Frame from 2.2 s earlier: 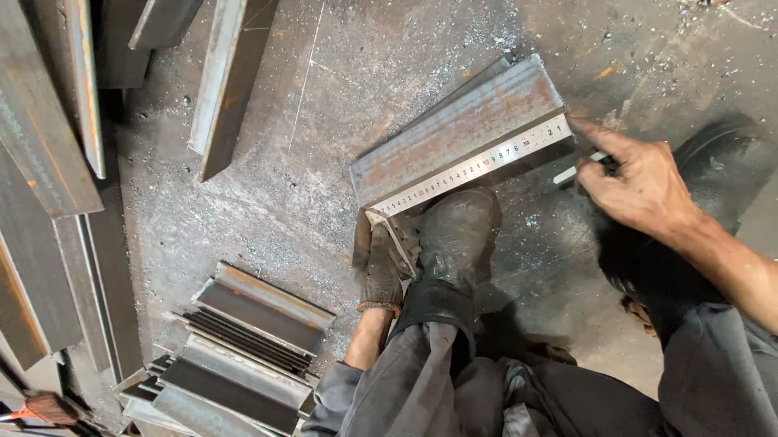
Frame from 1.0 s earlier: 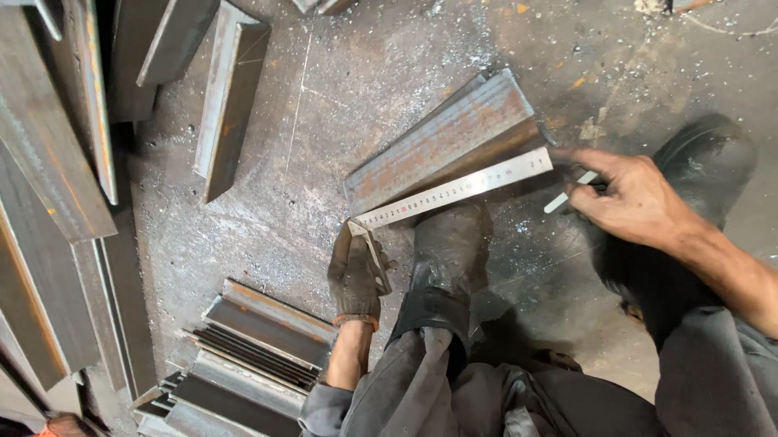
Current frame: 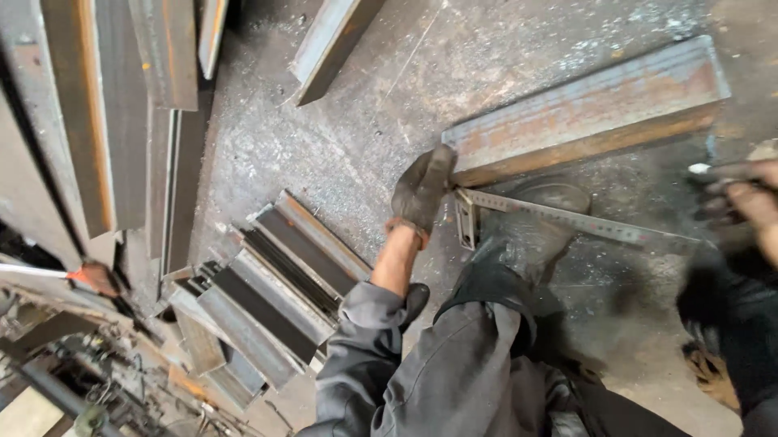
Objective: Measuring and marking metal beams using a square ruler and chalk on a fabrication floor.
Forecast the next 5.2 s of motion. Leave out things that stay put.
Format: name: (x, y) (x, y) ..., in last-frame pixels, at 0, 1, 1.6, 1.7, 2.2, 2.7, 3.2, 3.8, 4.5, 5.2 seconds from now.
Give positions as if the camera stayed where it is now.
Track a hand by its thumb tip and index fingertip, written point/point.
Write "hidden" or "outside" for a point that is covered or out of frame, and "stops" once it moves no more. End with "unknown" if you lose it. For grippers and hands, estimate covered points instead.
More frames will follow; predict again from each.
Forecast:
steel square ruler: (565, 220) (565, 220) (593, 235) (589, 239) (621, 141) (618, 140) (631, 139) (626, 139) (629, 142) (657, 130)
white chalk stick: (708, 171) (711, 166) (682, 179) (696, 182) (738, 163) (732, 162) (720, 164) (710, 166) (722, 180) (690, 217)
rust-spotted steel angle beam: (583, 115) (625, 130) outside stops
left hand: (439, 152)/(449, 151) (465, 197)/(441, 194) (577, 241)/(575, 205) (568, 246)/(547, 231) (624, 137)/(606, 130) (613, 143)/(599, 136) (623, 143)/(608, 133) (627, 148)/(603, 136) (627, 151)/(605, 140) (616, 81)/(583, 24)
right hand: (751, 193)/(730, 194) (700, 183)/(711, 182) (675, 208)/(661, 196) (693, 207)/(674, 174) (726, 182)/(733, 142) (727, 188)/(736, 147) (713, 186)/(724, 142) (706, 181)/(710, 137) (725, 196)/(726, 165) (677, 219)/(683, 219)

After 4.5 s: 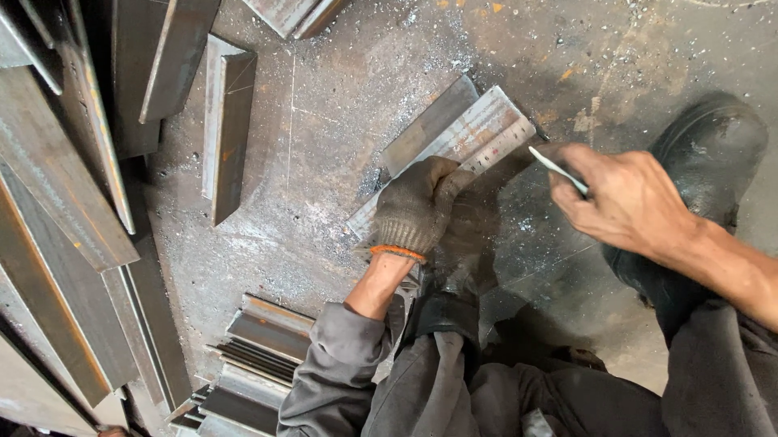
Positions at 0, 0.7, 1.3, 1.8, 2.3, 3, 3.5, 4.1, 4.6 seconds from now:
steel square ruler: (468, 170) (486, 151) (518, 172) (520, 171) (522, 175) (522, 171) (525, 147) (526, 145) (530, 152)
white chalk stick: (557, 170) (556, 203) (566, 217) (525, 123) (493, 111) (568, 199) (567, 177) stops
left hand: (469, 177)/(456, 171) (436, 130)/(395, 99) (471, 125)/(448, 91) (472, 121)/(448, 90) (471, 119)/(446, 89) (466, 120)/(445, 91) (468, 113)/(441, 87) (466, 106)/(441, 87) (468, 111)/(446, 99)
right hand: (563, 182)/(555, 157) (545, 209)/(555, 206) (571, 230)/(565, 215) (545, 138)/(547, 138) (503, 126)/(507, 114) (580, 209)/(574, 204) (572, 184)/(574, 176) (570, 183)/(572, 176) (570, 189)/(572, 183)

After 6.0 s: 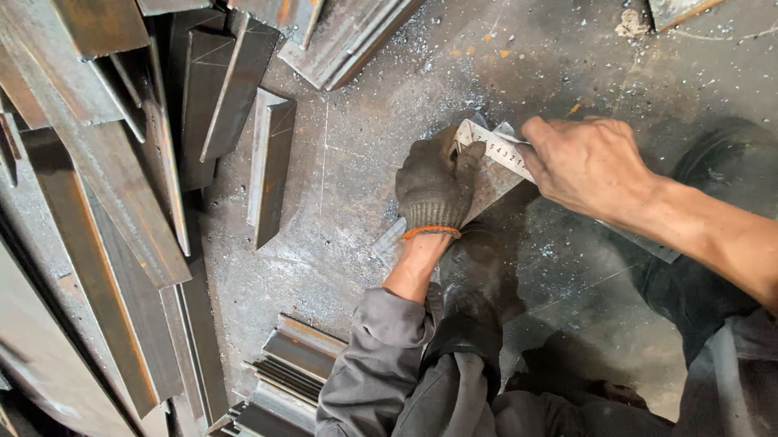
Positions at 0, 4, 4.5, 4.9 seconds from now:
steel square ruler: (525, 164) outside (732, 72) (723, 85)
white chalk stick: (511, 138) (686, 62) (714, 143) (701, 146)
left hand: (482, 145)/(461, 130) (293, 150)/(246, 104) outside outside
right hand: (524, 151)/(541, 145) (699, 69)/(690, 94) (745, 143)/(725, 153) (734, 144)/(717, 156)

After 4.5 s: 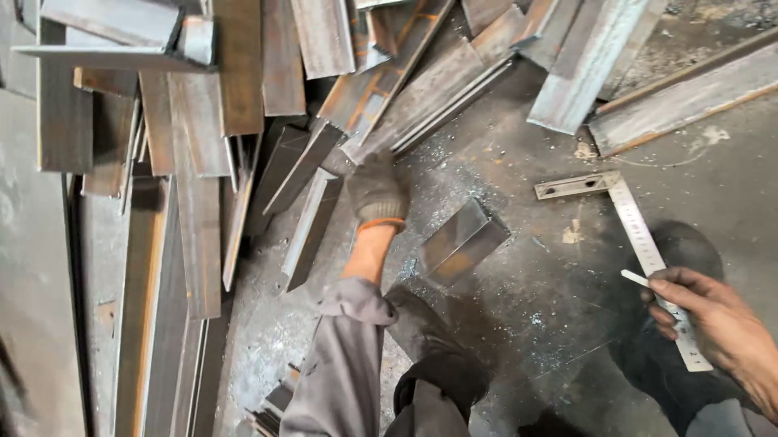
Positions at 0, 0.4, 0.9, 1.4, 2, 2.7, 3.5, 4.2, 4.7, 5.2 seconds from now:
steel square ruler: (641, 240) (634, 246) (638, 251) (683, 241) (704, 250) (713, 245) (755, 248) (772, 260) outside (591, 317)
white chalk stick: (639, 280) (629, 280) (633, 286) (659, 278) (680, 286) (730, 276) (767, 286) outside (708, 327) (636, 358)
blue-gray steel angle beam: (590, 58) (590, 58) (608, 53) (583, 88) (564, 150) (640, 251) (503, 255) (503, 258) (512, 270) (521, 264)
left hand: (407, 171)/(387, 161) (428, 172)/(407, 165) (595, 136)/(556, 106) (537, 165)/(571, 150) (561, 221)/(561, 217) (603, 262)/(601, 256) (506, 250)/(479, 234) (494, 295)/(470, 256) (501, 309)/(473, 262) (548, 323)/(514, 279)
right hand: (655, 282)/(649, 289) (646, 281)/(641, 288) (648, 289)/(636, 293) (675, 284)/(665, 287) (700, 290)/(690, 294) (723, 285)/(711, 289) (758, 291)/(754, 305) (772, 302)/(758, 306) outside/(773, 354) (643, 359)/(651, 352)

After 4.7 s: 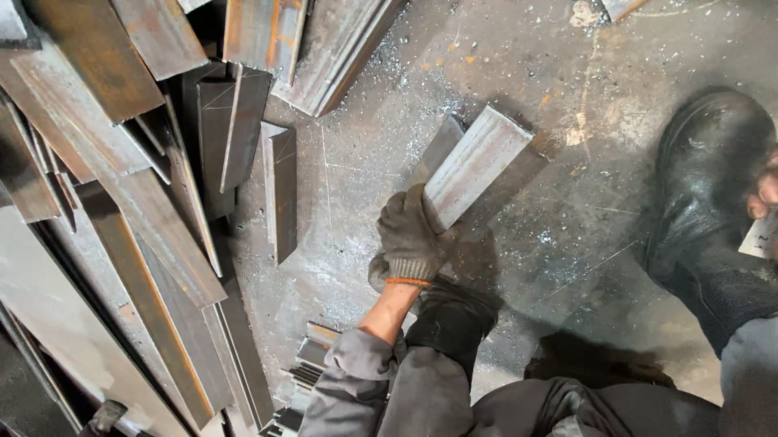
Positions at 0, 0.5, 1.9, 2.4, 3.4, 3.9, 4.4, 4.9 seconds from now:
steel square ruler: (760, 237) (560, 209) (486, 198) (492, 194) (496, 201) (493, 202) (495, 203) (500, 197)
white chalk stick: (686, 191) (609, 242) (569, 158) (580, 151) (563, 145) (555, 142) (554, 142) (581, 109)
left hand: (459, 228)/(419, 185) (496, 251)/(451, 209) (446, 232)/(443, 239) (449, 229)/(446, 238) (452, 231)/(449, 239) stops
right hand: (775, 181)/(757, 189) (616, 243)/(625, 232) (571, 179)/(577, 168) (581, 170)/(587, 162) (562, 153)/(572, 143) (559, 148)/(566, 138) (562, 146)/(569, 139) (593, 121)/(592, 115)

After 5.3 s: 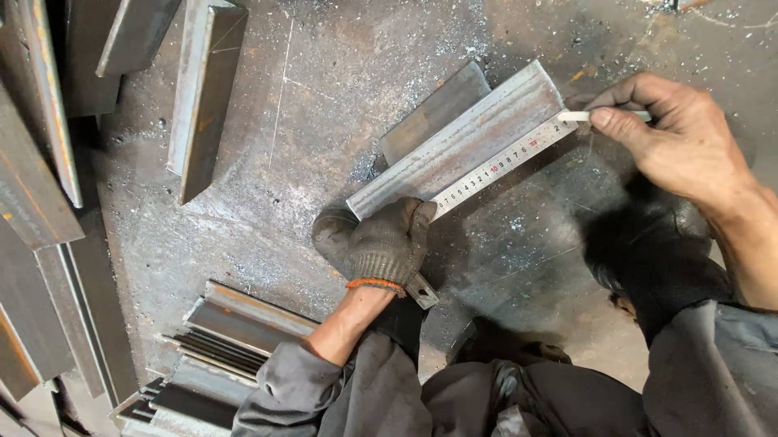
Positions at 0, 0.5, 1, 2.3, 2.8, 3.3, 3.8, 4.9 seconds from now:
steel square ruler: (484, 176) (484, 176) (485, 174) (519, 205) (544, 146) (545, 145) (553, 148) (553, 147)
white chalk stick: (590, 117) (577, 120) (568, 116) (550, 230) (556, 191) (559, 188) (572, 178) (551, 71)
left hand: (434, 206)/(421, 210) (434, 206)/(421, 212) (433, 206)/(422, 211) (488, 200)/(489, 194) (492, 104)/(475, 57) (503, 92)/(474, 66) (496, 91)/(481, 67) (494, 92)/(476, 68)
right hand: (596, 118)/(595, 107) (582, 122)/(590, 121) (572, 120)/(586, 114) (557, 229)/(549, 225) (555, 194)/(547, 194) (555, 189)/(550, 194) (573, 188)/(564, 185) (560, 78)/(556, 63)

